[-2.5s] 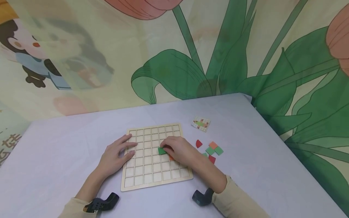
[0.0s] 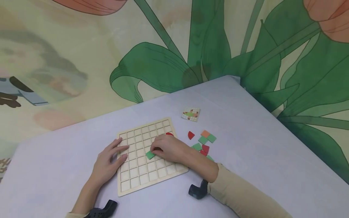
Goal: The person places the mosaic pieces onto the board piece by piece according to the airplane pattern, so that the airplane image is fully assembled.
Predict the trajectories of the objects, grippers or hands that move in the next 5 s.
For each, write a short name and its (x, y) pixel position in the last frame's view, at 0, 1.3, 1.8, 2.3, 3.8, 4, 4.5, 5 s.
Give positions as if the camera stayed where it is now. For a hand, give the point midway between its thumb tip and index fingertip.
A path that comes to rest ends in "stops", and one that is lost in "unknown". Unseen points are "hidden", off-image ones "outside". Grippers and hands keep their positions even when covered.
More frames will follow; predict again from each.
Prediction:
green square tile: (203, 140) (203, 140) (203, 140) hidden (199, 141) (199, 141) (198, 141) (196, 142)

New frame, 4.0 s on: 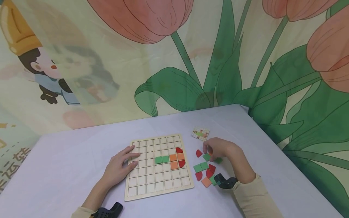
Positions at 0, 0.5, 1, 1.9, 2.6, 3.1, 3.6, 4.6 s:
green square tile: (207, 157) (205, 157) (204, 157) (203, 158) (202, 157) (200, 153) (192, 151) (188, 144)
right hand: (207, 159) (205, 159) (204, 159) (202, 160) (201, 158) (201, 156) (193, 153) (185, 148)

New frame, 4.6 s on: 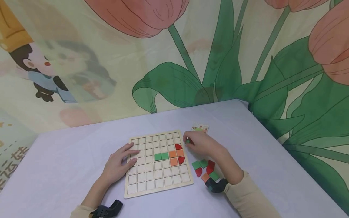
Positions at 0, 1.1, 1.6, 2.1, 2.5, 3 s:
green square tile: (188, 141) (155, 153) (154, 153) (149, 159) stops
right hand: (184, 145) (152, 155) (151, 155) (145, 161) stops

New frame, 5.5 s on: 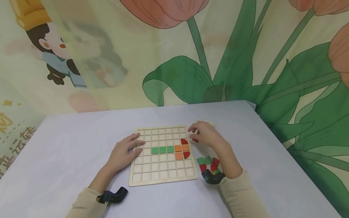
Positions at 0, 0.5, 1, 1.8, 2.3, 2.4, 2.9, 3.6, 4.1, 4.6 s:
green square tile: (208, 160) (208, 160) (207, 153) (199, 144) (176, 151) (174, 153) (171, 156) stops
right hand: (188, 136) (211, 149) (203, 150) (197, 144) (176, 150) (174, 151) (171, 155) (170, 158) stops

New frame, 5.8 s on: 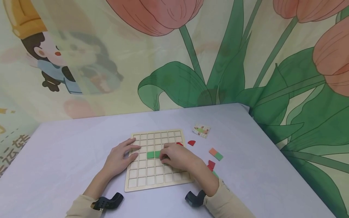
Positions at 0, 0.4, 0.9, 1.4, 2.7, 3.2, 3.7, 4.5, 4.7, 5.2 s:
green square tile: (196, 164) (196, 164) (196, 164) (196, 164) (195, 159) (195, 160) (192, 157) hidden hidden hidden
right hand: (160, 163) (171, 154) (192, 159) (196, 161) (189, 157) (189, 158) (190, 160) (188, 158) stops

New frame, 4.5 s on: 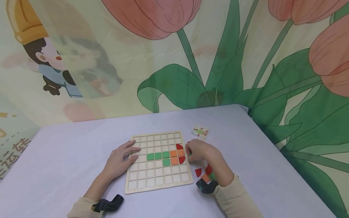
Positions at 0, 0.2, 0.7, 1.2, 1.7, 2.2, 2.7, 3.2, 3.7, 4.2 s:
right hand: (188, 159) (187, 159) (187, 158) (188, 157) (185, 154) (181, 148) (177, 151) (172, 152) (177, 148) (182, 147)

